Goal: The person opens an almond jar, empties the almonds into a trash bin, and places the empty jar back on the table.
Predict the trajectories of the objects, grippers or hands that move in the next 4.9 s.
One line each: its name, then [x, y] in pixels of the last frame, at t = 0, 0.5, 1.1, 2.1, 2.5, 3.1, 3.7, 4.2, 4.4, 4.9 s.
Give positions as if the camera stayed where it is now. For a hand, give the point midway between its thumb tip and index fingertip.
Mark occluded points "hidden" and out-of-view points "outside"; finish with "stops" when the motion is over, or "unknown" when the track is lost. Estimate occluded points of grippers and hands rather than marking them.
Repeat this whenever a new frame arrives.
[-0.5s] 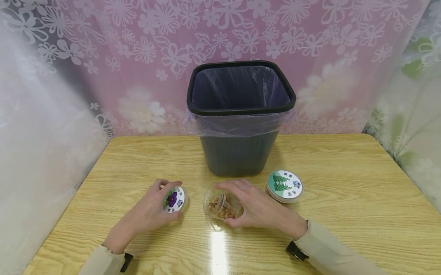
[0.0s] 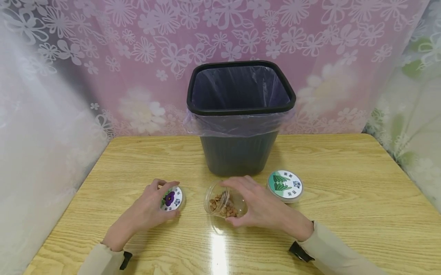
clear plastic jar: [226, 202] [231, 194] [243, 186] [292, 164] [313, 155] [330, 148] [334, 145] [338, 142] [339, 139] [342, 129]
almonds: [222, 206] [227, 199] [238, 191] [285, 166] [304, 157] [320, 149] [325, 146] [328, 143] [329, 140] [331, 130]
left hand: [184, 196] [184, 196] [183, 190] [183, 188] [180, 190] [180, 198] [179, 164] [186, 146] [192, 141] [202, 131]
right hand: [228, 202] [236, 197] [250, 191] [305, 165] [327, 157] [346, 151] [348, 147] [352, 145] [353, 141] [354, 130]

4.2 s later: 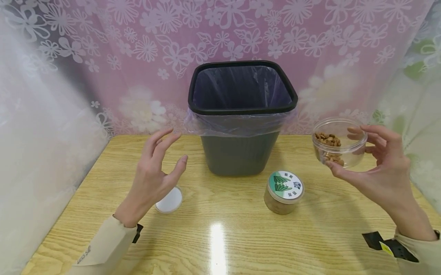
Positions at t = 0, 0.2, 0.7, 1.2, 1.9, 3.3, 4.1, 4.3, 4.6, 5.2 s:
clear plastic jar: [340, 143] [341, 140] [344, 131] [345, 122] [342, 107] [329, 74] [306, 63] [304, 61] [302, 58] [301, 57]
almonds: [329, 144] [331, 141] [333, 131] [335, 124] [332, 109] [319, 78] [303, 73] [300, 72] [296, 71] [294, 72]
left hand: [187, 145] [192, 140] [204, 130] [214, 123] [225, 119] [238, 122] stops
right hand: [354, 146] [355, 142] [357, 131] [358, 123] [355, 107] [333, 78] [310, 73] [306, 70] [303, 68] [300, 67]

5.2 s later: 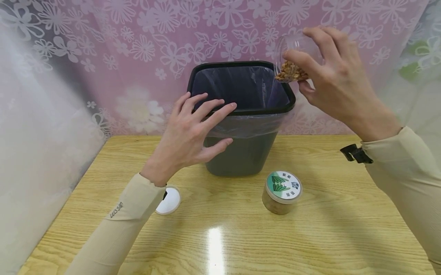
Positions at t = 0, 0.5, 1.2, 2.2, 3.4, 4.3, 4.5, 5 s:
clear plastic jar: [299, 58] [297, 58] [293, 58] [289, 61] [286, 63] [277, 62] [280, 57] [282, 54]
almonds: [291, 73] [287, 76] [289, 71] [274, 83] hidden hidden hidden hidden
right hand: [297, 68] [296, 69] [290, 69] [288, 72] [286, 73] [282, 73] [282, 70] [282, 67]

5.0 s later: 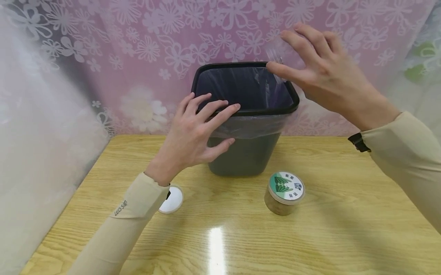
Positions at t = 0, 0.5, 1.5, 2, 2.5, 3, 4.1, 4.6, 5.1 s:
clear plastic jar: [287, 55] [298, 54] [325, 73] [332, 85] [342, 107] [340, 120] [317, 148] [305, 158] [294, 168]
left hand: [240, 124] [238, 125] [225, 148] [223, 155] [222, 162] [220, 171] [216, 181] [217, 187] [214, 187]
right hand: [286, 68] [296, 65] [332, 82] [341, 94] [353, 113] [350, 129] [330, 159] [318, 166] [306, 176]

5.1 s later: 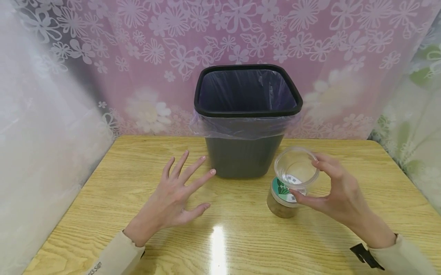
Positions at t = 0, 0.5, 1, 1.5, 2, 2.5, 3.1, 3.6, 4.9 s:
clear plastic jar: [297, 170] [285, 175] [269, 180] [256, 185] [238, 190] [233, 191] [224, 197] [217, 201] [201, 199]
left hand: [217, 188] [208, 181] [201, 178] [196, 177] [188, 174] [185, 172] [181, 172] [176, 171] [163, 169]
right hand: [309, 178] [297, 182] [282, 186] [266, 190] [247, 196] [242, 197] [232, 201] [224, 203] [208, 200]

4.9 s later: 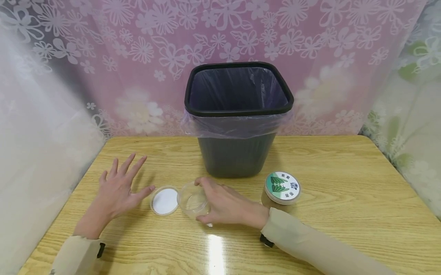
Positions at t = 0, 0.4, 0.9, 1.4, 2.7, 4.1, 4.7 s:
left hand: [155, 171] [155, 172] [156, 174] [165, 181] [193, 197] [221, 203] [230, 205]
right hand: [202, 200] [200, 199] [205, 196] [218, 201] [249, 200] [287, 185] [292, 187]

